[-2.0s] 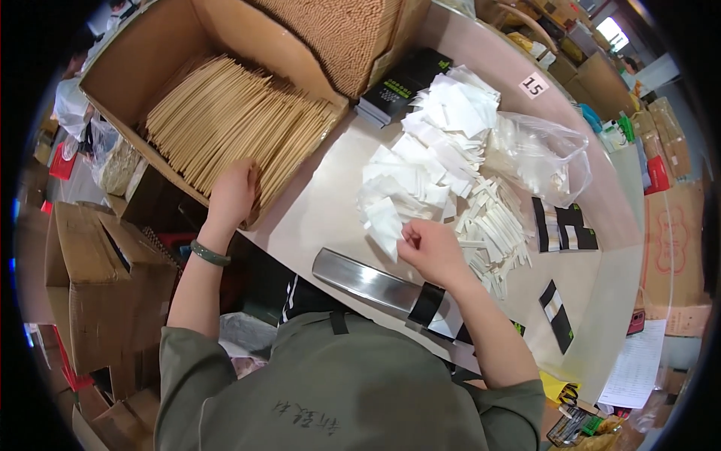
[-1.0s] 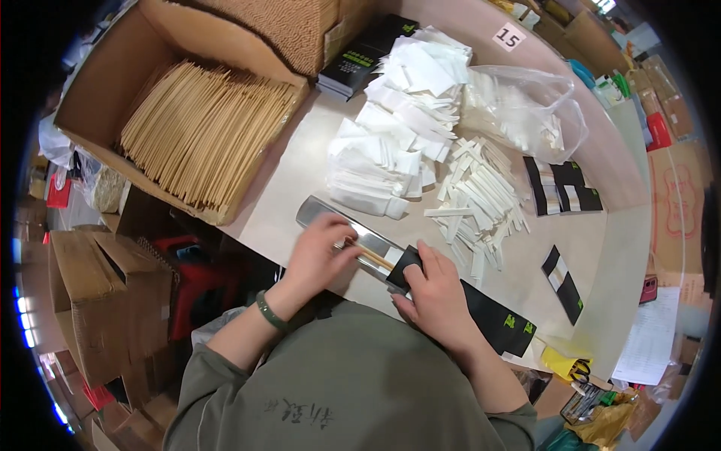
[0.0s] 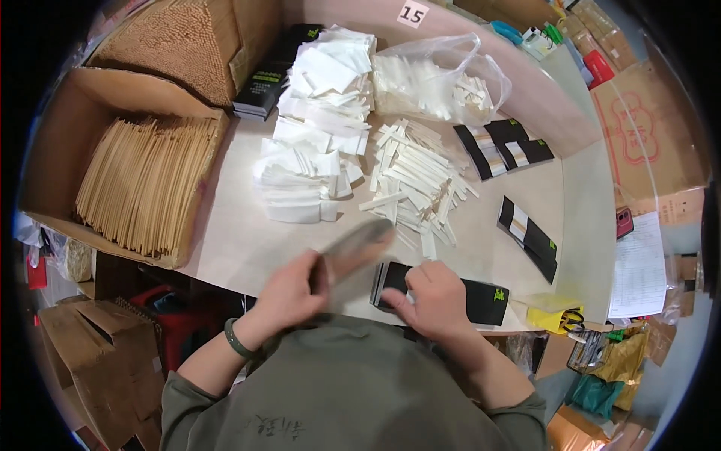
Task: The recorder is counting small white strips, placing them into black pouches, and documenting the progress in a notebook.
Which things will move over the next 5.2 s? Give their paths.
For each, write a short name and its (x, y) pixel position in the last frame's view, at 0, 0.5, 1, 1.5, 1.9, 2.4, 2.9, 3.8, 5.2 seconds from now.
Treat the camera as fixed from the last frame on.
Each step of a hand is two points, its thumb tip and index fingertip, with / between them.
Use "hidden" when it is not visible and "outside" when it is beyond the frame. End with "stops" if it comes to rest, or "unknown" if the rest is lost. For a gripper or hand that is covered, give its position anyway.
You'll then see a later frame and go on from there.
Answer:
curved metal loading scoop: (333, 260) (327, 288) (322, 281) (322, 281) (322, 281) (320, 277) (324, 275) (348, 269) (293, 278)
black paper pouch: (465, 300) (423, 289) (397, 301) (397, 301) (397, 301) (413, 290) (429, 286) (537, 229) (537, 229)
black paper pouch: hidden hidden hidden hidden hidden hidden hidden (461, 296) (400, 286)
pair of wooden chopsticks: hidden hidden hidden (177, 186) (254, 206) (331, 288) hidden hidden hidden
folded white napkin: hidden hidden (295, 209) (306, 274) (294, 276) (328, 281) hidden hidden hidden
thin white toothpick packet: hidden hidden hidden (310, 265) (296, 282) hidden hidden hidden hidden
left hand: (324, 292)/(320, 271) (322, 306)/(332, 270) (170, 208)/(164, 206) (175, 211)/(173, 206) (235, 252)/(236, 246) (319, 291)/(318, 283) (310, 287)/(296, 243) (324, 303)/(324, 280) (160, 216)/(158, 210)
right hand: (394, 290)/(414, 290) (345, 286)/(355, 284) (324, 222)/(325, 218) (333, 269)/(336, 264) (320, 290)/(327, 286) (350, 311)/(351, 292) (360, 302)/(349, 276) (379, 296)/(405, 278) (328, 252)/(333, 248)

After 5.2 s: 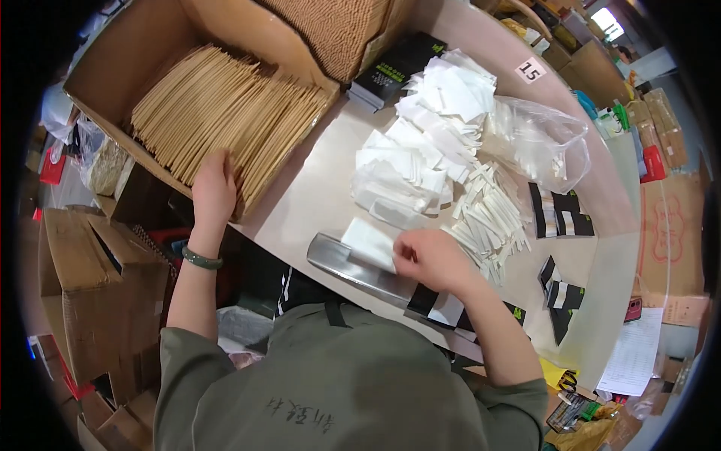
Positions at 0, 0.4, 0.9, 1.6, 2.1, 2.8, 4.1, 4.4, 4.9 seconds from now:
curved metal loading scoop: (375, 280) (375, 280) (389, 251) (378, 249) (432, 304) (423, 280) (391, 293) stops
black paper pouch: (460, 315) (460, 315) (468, 310) (553, 311) stops
black paper pouch: hidden hidden hidden (464, 311) (495, 326) (500, 328) (482, 314) stops
pair of wooden chopsticks: (243, 141) (337, 201) (393, 269) hidden hidden hidden hidden hidden hidden
pair of wooden chopsticks: hidden hidden hidden hidden hidden hidden (267, 144) (238, 109) (375, 222)
folded white napkin: (371, 244) (369, 267) (391, 266) hidden hidden hidden hidden hidden hidden
folded white napkin: hidden hidden hidden hidden hidden hidden (382, 275) (378, 263) (359, 299)
thin white toothpick packet: hidden hidden hidden hidden hidden hidden (381, 277) (382, 284) (358, 289)
left hand: (235, 162)/(234, 155) (289, 212)/(296, 211) (379, 269)/(384, 259) (350, 274)/(343, 244) (387, 332)/(407, 298) (386, 300)/(403, 269) (252, 174)/(249, 172) (215, 160)/(212, 149) (325, 253)/(329, 250)
right hand: (401, 259)/(406, 257) (387, 280)/(391, 274) (402, 301)/(415, 288) (485, 282)/(490, 275) (446, 328)/(462, 309) (441, 304)/(449, 314) (399, 284)/(404, 282) (396, 283)/(397, 278) (370, 299)/(377, 287)

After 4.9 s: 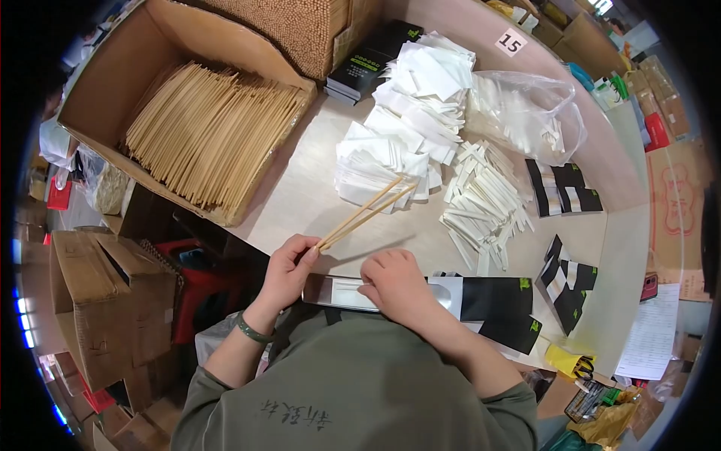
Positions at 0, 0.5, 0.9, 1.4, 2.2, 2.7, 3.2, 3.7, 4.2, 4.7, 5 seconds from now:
curved metal loading scoop: (363, 294) (369, 288) (383, 238) (384, 238) (385, 276) (381, 268) (381, 268) (381, 268) (381, 268) (381, 268) (375, 271)
black paper pouch: (466, 299) (472, 297) (475, 297) (572, 275) (578, 267) stops
black paper pouch: hidden hidden hidden (489, 314) (500, 314) (460, 299) (460, 299) (460, 299) (473, 298) (471, 295) (509, 291)
pair of wooden chopsticks: (363, 214) (357, 284) hidden hidden hidden hidden hidden hidden hidden hidden hidden
pair of wooden chopsticks: hidden hidden hidden hidden hidden hidden (251, 145) (237, 114) (354, 266) hidden hidden
folded white napkin: (353, 293) (376, 287) hidden hidden hidden hidden hidden hidden hidden hidden hidden
folded white napkin: hidden hidden hidden hidden hidden hidden (365, 191) (364, 256) (385, 274) hidden hidden
left hand: (314, 250)/(320, 246) (312, 280)/(309, 277) (388, 258)/(385, 245) (361, 270)/(356, 245) (364, 287)/(375, 260) (342, 239)/(343, 201) (245, 176)/(242, 180) (228, 172)/(226, 164) (303, 250)/(304, 248) (412, 288)/(416, 257) (358, 276)/(368, 244)
right hand: (364, 293)/(370, 280) (402, 317)/(414, 297) (403, 291)/(411, 267) (507, 267)/(515, 265) (444, 287)/(452, 295) (471, 220)/(473, 217) (383, 214)/(386, 208) (373, 269)/(377, 269) (408, 304)/(423, 290) (407, 292)/(413, 269) (432, 290)/(441, 286)

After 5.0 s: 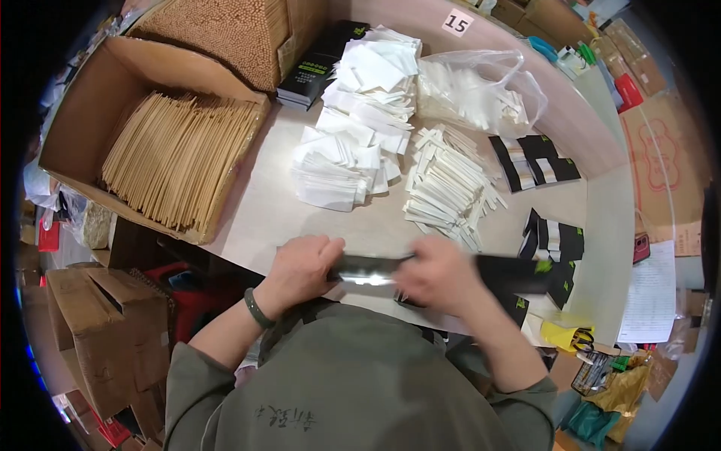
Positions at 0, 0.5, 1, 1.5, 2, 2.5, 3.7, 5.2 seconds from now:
curved metal loading scoop: (349, 269) (421, 300) (347, 283) (350, 268) (350, 268) (350, 268) (347, 269) (358, 274)
black paper pouch: (484, 273) (564, 234) (564, 234) (564, 234) (564, 234) (564, 234) (564, 234) hidden
black paper pouch: hidden (486, 299) (470, 295) (427, 287) (427, 287) (427, 287) (486, 269) (564, 231)
pair of wooden chopsticks: hidden hidden hidden hidden (223, 163) (244, 167) hidden hidden
folded white napkin: hidden hidden hidden hidden (330, 193) (331, 265) hidden hidden
left hand: (332, 276)/(336, 244) (378, 333)/(393, 309) (319, 293)/(334, 266) (252, 217)/(245, 196) (218, 196)/(217, 194) (228, 218)/(234, 209) (331, 279)/(333, 250) (217, 195)/(211, 187)
right hand: (405, 281)/(413, 276) (413, 295)/(430, 280) (411, 281)/(417, 287) (436, 230)/(438, 226) (352, 206)/(357, 206) (350, 270)/(353, 268) (403, 282)/(415, 279) (415, 236)/(420, 234)

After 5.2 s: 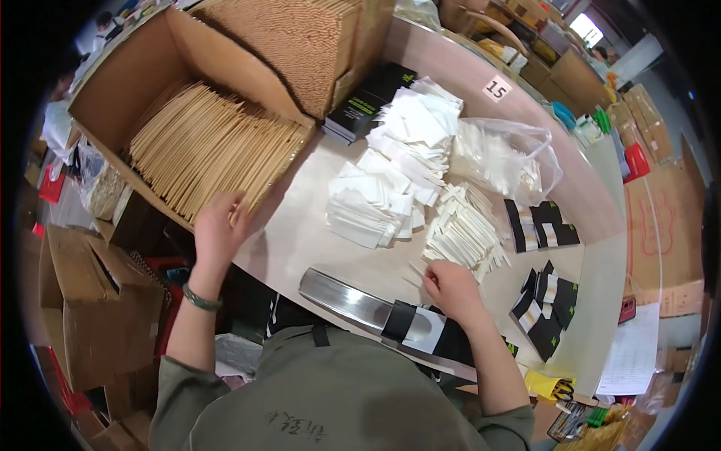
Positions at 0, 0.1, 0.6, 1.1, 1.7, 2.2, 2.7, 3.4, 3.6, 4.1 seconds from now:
curved metal loading scoop: (368, 310) (368, 310) (368, 310) (368, 310) (368, 310) (356, 277) (376, 286) (376, 316) (394, 312) (369, 297)
black paper pouch: (440, 335) (440, 335) (440, 335) (460, 338) (456, 333) (544, 314) (531, 328) stops
black paper pouch: hidden hidden hidden hidden hidden (459, 343) (477, 342) (458, 341) (444, 330) (444, 330)
pair of wooden chopsticks: hidden hidden (245, 185) (324, 290) hidden hidden hidden hidden hidden hidden
thin white toothpick packet: (418, 272) (379, 250) (368, 275) (355, 302) hidden hidden hidden hidden hidden hidden
left hand: (246, 207)/(241, 197) (229, 205)/(225, 199) (234, 209)/(231, 208) (272, 284)/(277, 281) (388, 308)/(395, 290) (346, 308)/(332, 284) (355, 309)/(357, 289) (335, 324)/(360, 294) (360, 319)/(382, 284) (236, 209)/(230, 205)
right hand: (427, 281)/(431, 279) (393, 262)/(396, 258) (378, 298)/(378, 300) (388, 326)/(399, 317) (389, 325)/(396, 303) (470, 310)/(477, 302) (416, 327)/(436, 326) (405, 318)/(409, 322) (402, 285)/(406, 285) (425, 264)/(421, 257)

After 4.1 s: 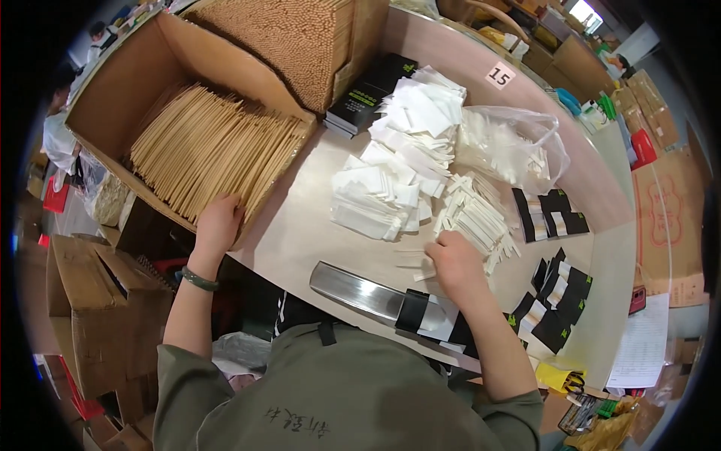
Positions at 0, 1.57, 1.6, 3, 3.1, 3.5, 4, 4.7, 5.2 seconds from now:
curved metal loading scoop: (377, 300) (377, 300) (377, 300) (377, 300) (377, 300) (377, 300) (381, 300) (457, 362) (413, 294)
black paper pouch: (454, 325) (463, 322) (461, 320) (460, 319) (459, 319) (459, 317) (463, 321) (563, 302) (563, 302)
pair of wooden chopsticks: (252, 173) (341, 294) (352, 294) hidden hidden hidden hidden hidden hidden
thin white toothpick packet: (412, 250) (345, 282) (345, 282) hidden hidden hidden hidden hidden hidden
left hand: (241, 208)/(235, 204) (294, 280)/(297, 276) (305, 281)/(309, 276) (351, 286)/(360, 276) (379, 297)/(380, 287) (399, 298)/(403, 280) (366, 297)/(379, 270) (417, 380)/(423, 357) (388, 308)/(388, 284)
right hand: (434, 259)/(430, 252) (400, 332)/(413, 319) (397, 332)/(411, 319) (395, 321)/(410, 306) (392, 322)/(407, 308) (396, 322)/(409, 307) (398, 320)/(402, 306) (435, 339)/(443, 321) (427, 320)/(438, 327)

